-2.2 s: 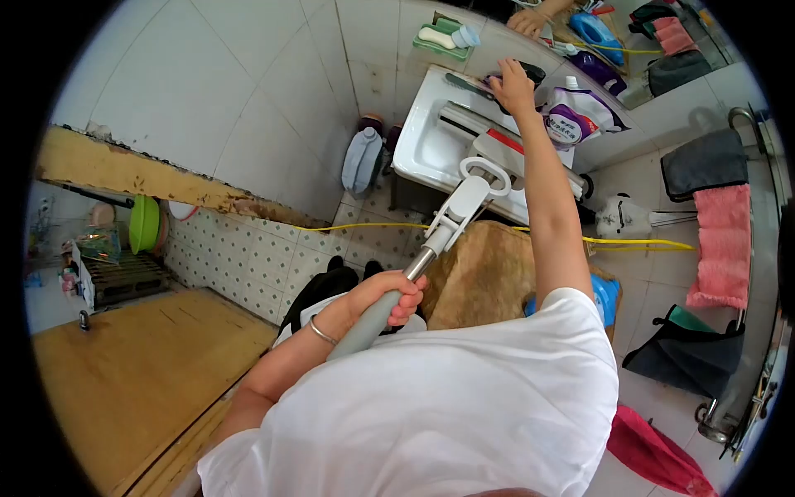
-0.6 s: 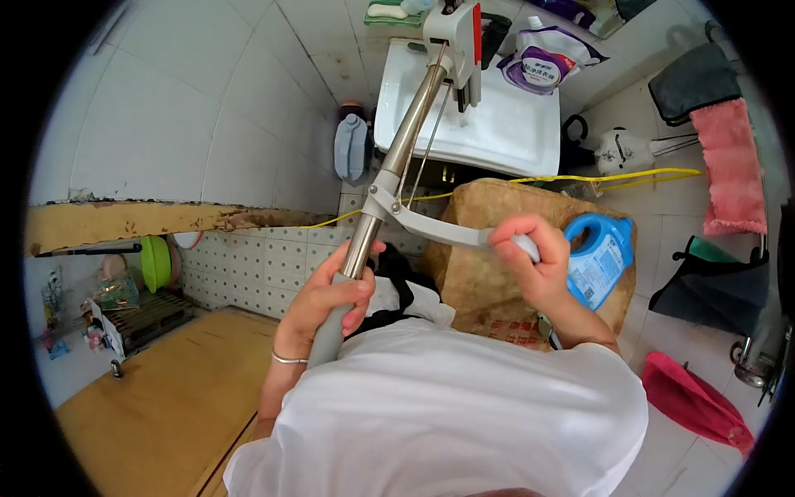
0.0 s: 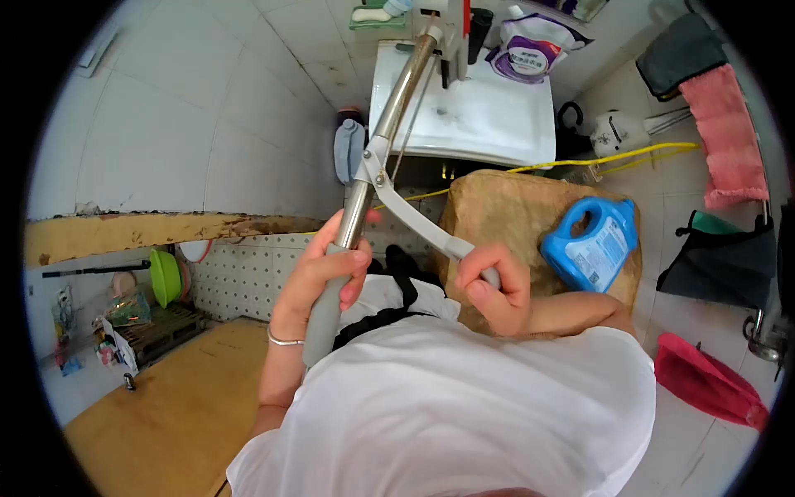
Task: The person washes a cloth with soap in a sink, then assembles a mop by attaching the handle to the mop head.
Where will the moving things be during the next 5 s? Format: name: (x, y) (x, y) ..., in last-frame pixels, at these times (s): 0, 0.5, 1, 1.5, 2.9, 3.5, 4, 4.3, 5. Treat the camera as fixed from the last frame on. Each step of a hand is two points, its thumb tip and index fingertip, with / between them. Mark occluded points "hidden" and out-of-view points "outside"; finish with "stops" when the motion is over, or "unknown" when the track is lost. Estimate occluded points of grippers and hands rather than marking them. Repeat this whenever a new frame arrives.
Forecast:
sponge mop with metal handle: (359, 201) (389, 208) (391, 219) (360, 219) (321, 228) (310, 234) stops
green cup with comb and toothbrushes: hidden (571, 326) (571, 326) (571, 326) (571, 326) (571, 326) (574, 329) (603, 333) hidden
left hand: (367, 256)/(378, 218) (345, 247)/(355, 218) (353, 266)/(364, 233) (353, 276)/(365, 248) (312, 281)/(329, 257) (294, 270)/(316, 253) (294, 269)/(317, 252) (297, 269)/(319, 254) (302, 275)/(318, 262)
right hand: (470, 284)/(464, 279) (431, 290)/(437, 283) (469, 215)/(475, 212) (483, 72)/(481, 86) (543, 168)/(552, 157) (537, 301)/(546, 301) (562, 306)/(556, 298) (577, 326)/(562, 319) unknown

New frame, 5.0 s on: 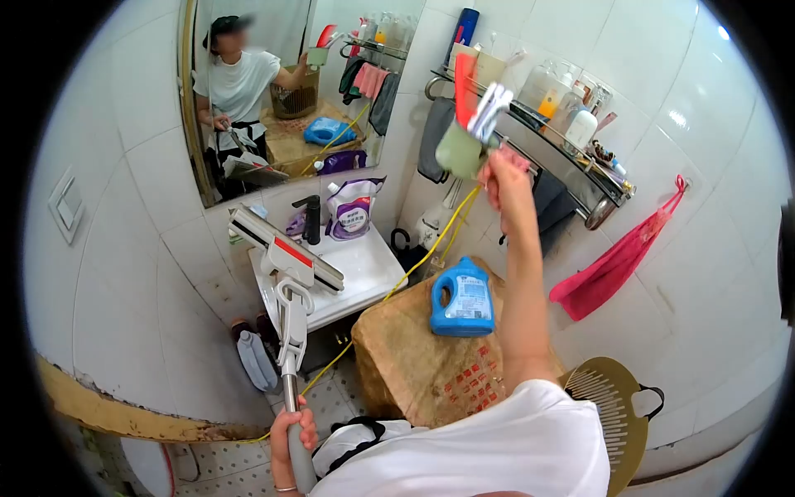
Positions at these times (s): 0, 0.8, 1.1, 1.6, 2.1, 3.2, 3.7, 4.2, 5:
sponge mop with metal handle: (289, 385) (296, 377) (297, 375) (296, 378) (290, 386) outside outside outside outside
green cup with comb and toothbrushes: (465, 145) (485, 66) (485, 69) (493, 75) (476, 85) hidden hidden hidden hidden
left hand: (294, 414)/(301, 402) (302, 405)/(308, 396) (303, 404)/(308, 394) (302, 406)/(309, 396) (302, 413)/(306, 405) outside outside unknown
right hand: (495, 154)/(486, 178) (498, 61)/(493, 71) (497, 67)/(493, 76) (496, 70)/(492, 79) (442, 90)/(450, 93) (278, 467)/(279, 483) outside outside outside

